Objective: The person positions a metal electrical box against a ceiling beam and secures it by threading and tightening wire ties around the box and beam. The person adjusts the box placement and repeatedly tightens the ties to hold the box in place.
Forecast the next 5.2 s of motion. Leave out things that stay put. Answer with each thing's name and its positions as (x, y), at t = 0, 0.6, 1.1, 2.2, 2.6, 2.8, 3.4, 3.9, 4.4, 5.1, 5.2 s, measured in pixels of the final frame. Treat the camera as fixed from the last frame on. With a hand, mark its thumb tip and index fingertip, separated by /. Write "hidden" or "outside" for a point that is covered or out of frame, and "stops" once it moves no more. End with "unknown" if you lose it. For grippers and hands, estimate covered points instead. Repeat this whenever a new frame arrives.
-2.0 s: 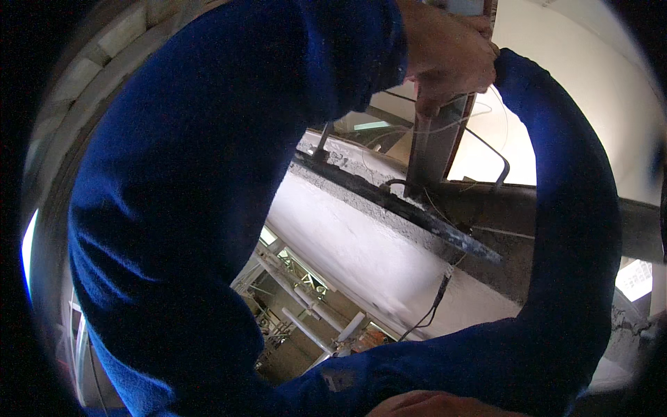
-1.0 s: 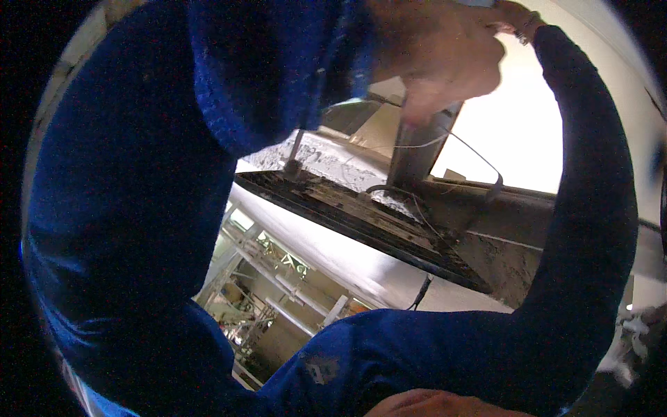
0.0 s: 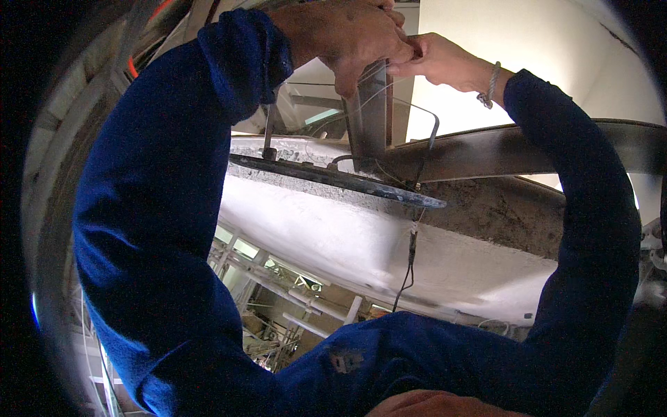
flat black floodlight box with metal bracket: (336, 177) (322, 181) (323, 187) (326, 209) (328, 207) (330, 203) (333, 201) (328, 197) (319, 197) (328, 203) (327, 205)
thin metal tie wire: (375, 92) (369, 88) (368, 94) (367, 99) (364, 95) (361, 94) (358, 91) (357, 91) (358, 84) (355, 89) (355, 90)
left hand: (352, 85)/(386, 64) (348, 90)/(419, 56) (354, 86)/(401, 55) (346, 111)/(321, 99) (327, 93)/(327, 99) (331, 97)/(331, 106) (321, 88)/(324, 92) (323, 91)/(324, 99) (296, 101)/(286, 96) (330, 30)/(328, 30) (336, 28)/(334, 27)
right hand: (391, 74)/(394, 65) (376, 70)/(382, 66) (380, 69)/(388, 68) (372, 60)/(397, 74) (375, 63)/(406, 73) (374, 62)/(404, 70) (375, 61)/(404, 71) (373, 60)/(410, 74) (373, 62)/(400, 68) (367, 70)/(391, 41) (368, 70)/(392, 28)

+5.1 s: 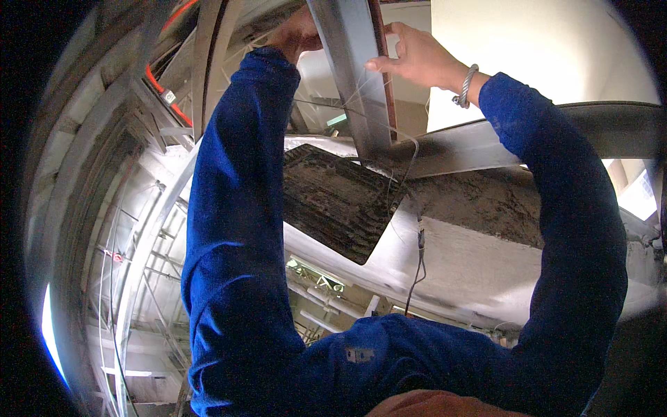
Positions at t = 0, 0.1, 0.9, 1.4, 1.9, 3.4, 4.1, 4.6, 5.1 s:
flat black floodlight box with metal bracket: (336, 198) (334, 200) (341, 203) (329, 202) (338, 201) (337, 201) (324, 200) stops
left hand: (333, 34)/(331, 33) (338, 31)/(336, 30) (359, 14)/(356, 12) (327, 2)/outside (335, 21)/(332, 18) (406, 22)/(390, 20) unknown
right hand: (366, 69)/(390, 40) (367, 70)/(390, 27) (370, 77)/(391, 20) (367, 67)/(394, 17) (371, 72)/(392, 9) (370, 73)/(378, 37) (369, 69)/(385, 25) (372, 64)/(388, 18) (373, 64)/(387, 32)

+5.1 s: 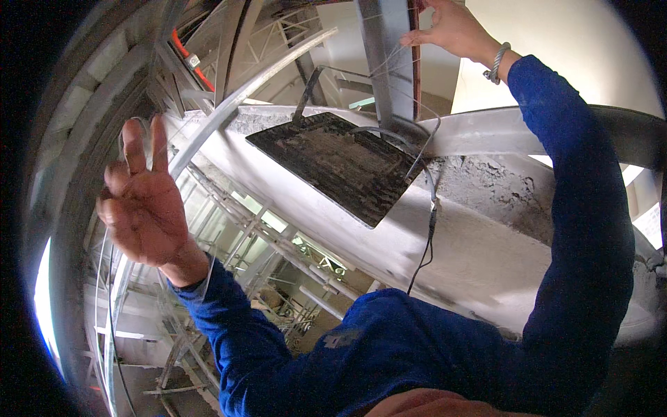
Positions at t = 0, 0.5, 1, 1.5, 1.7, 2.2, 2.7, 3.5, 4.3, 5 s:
flat black floodlight box with metal bracket: (337, 164) (337, 164) (351, 155) (346, 148) (355, 149) (355, 152) (351, 148) (353, 128) (358, 135) (371, 137)
thin metal tie wire: (388, 60) (391, 60) (388, 56) (383, 52) (388, 55) (381, 63) (379, 64) (383, 48) (381, 54) (366, 64)
left hand: (116, 190)/(132, 201) (320, 83)/(299, 48) (356, 70)/(343, 65) (353, 62)/(354, 59) (351, 61)/(355, 59) (351, 67)/(348, 60) (351, 73)/(342, 62) (357, 71)/(348, 54) (359, 68)/(347, 57) (325, 100)/(328, 94)
right hand: (405, 39)/(422, 13) (405, 40)/(422, 7) (406, 43)/(427, 12) (408, 45)/(432, 34) (415, 40)/(447, 39) (392, 84)/(417, 86) (394, 75)/(420, 79) (408, 25)/(434, 44) (392, 44)/(406, 37) (391, 38)/(408, 34)

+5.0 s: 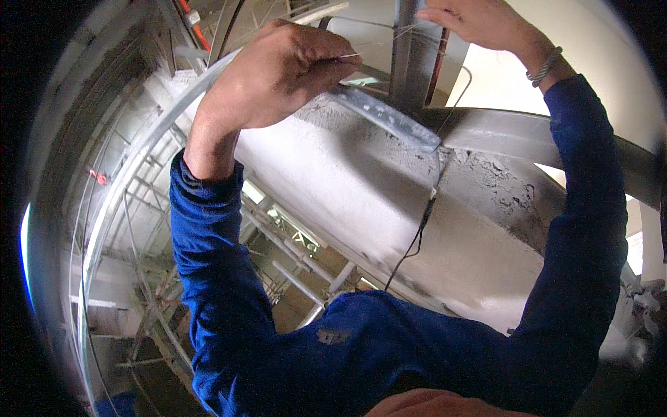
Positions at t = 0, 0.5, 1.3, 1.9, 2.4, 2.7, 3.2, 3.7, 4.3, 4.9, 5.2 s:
flat black floodlight box with metal bracket: (380, 115) (371, 108) (353, 101) (349, 100) (351, 103) (351, 104) (353, 104) (354, 110) (370, 114) (365, 123) (360, 126)
thin metal tie wire: (394, 36) (412, 31) (406, 32) (394, 32) (391, 31) (391, 28) (389, 28) (381, 39) (401, 39) stops
left hand: (345, 64)/(347, 58) (300, 71)/(306, 61) (296, 102)/(296, 92) (278, 89)/(278, 83) (151, 52)/(167, 52) outside (386, 27)/(381, 40) (386, 9)/(379, 3) (393, 7)/(386, 1) (403, 6)/(396, 1) (408, 6)/(401, 0)
right hand: (424, 16)/(441, 18) (422, 21)/(447, 8) (412, 29)/(436, 29) (393, 33)/(442, 37) (394, 33)/(436, 28) (394, 35)/(439, 37) (392, 34)/(439, 33) (398, 40)/(430, 32) (448, 42)/(446, 41) (441, 38)/(441, 32) (434, 47)/(448, 46)

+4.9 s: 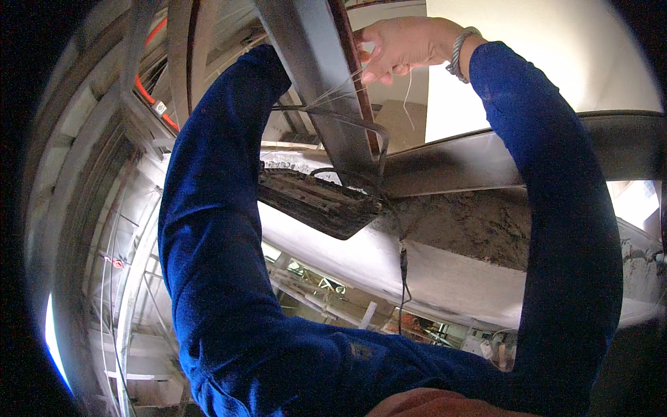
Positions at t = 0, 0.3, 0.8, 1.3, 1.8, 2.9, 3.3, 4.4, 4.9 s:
flat black floodlight box with metal bracket: (318, 200) (316, 203) (319, 203) (319, 205) (298, 198) (309, 193) stops
thin metal tie wire: (336, 92) (334, 91) (332, 92) (332, 93) (325, 92) (408, 85) (361, 73) (353, 79) (360, 110)
left hand: (326, 57)/(320, 52) (332, 55)/(325, 50) (338, 51)/(331, 45) (340, 51)/(333, 46) (264, 69)/(253, 66) (362, 74)/(352, 71) (364, 67)/(357, 59) (366, 63)/(353, 59) (359, 60)/(349, 56)
right hand: (363, 85)/(366, 75) (363, 95)/(378, 86) (352, 95)/(375, 80) (360, 99)/(389, 83) (354, 86)/(382, 77) (370, 75)/(373, 75) (375, 65)/(367, 66) outside (381, 46)/(379, 42)

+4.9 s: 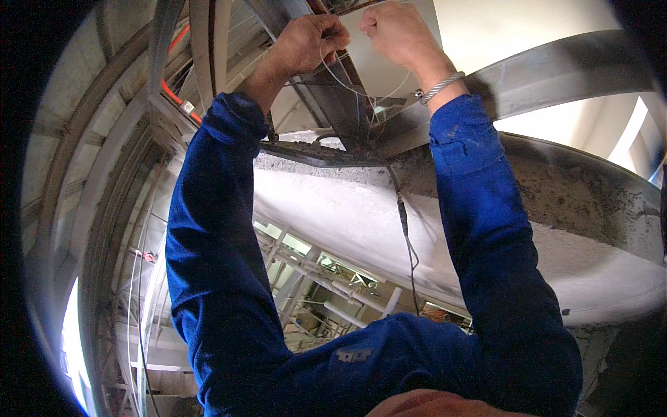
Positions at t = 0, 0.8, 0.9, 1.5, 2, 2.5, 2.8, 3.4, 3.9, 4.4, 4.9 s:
flat black floodlight box with metal bracket: (318, 153) (322, 155) (320, 154) (314, 162) (317, 161) (318, 161) (319, 160) (312, 161) (303, 161) (309, 161) (313, 160)
thin metal tie wire: (354, 83) (347, 71) (346, 74) (345, 77) (340, 49) (338, 56) (337, 49) (331, 64) (330, 63) (333, 63) (326, 68)
left hand: (347, 42)/(339, 40) (328, 34)/(330, 26) (336, 36)/(341, 26) (343, 47)/(337, 33) (332, 34)/(321, 35) (334, 39)/(326, 35) (335, 35)/(324, 34) (309, 54)/(299, 55) (308, 86)/(293, 68) (309, 87)/(290, 81) (312, 91)/(291, 87)
right hand: (364, 28)/(364, 26) (357, 14)/(357, 14) (354, 25)/(354, 24) (348, 29)/(360, 33) (339, 47)/(339, 41) (344, 37)/(346, 38) (353, 27)/(368, 36) (358, 28)/(369, 34) (367, 10)/(373, 20) (359, 20)/(373, 29) (342, 46)/(361, 35)

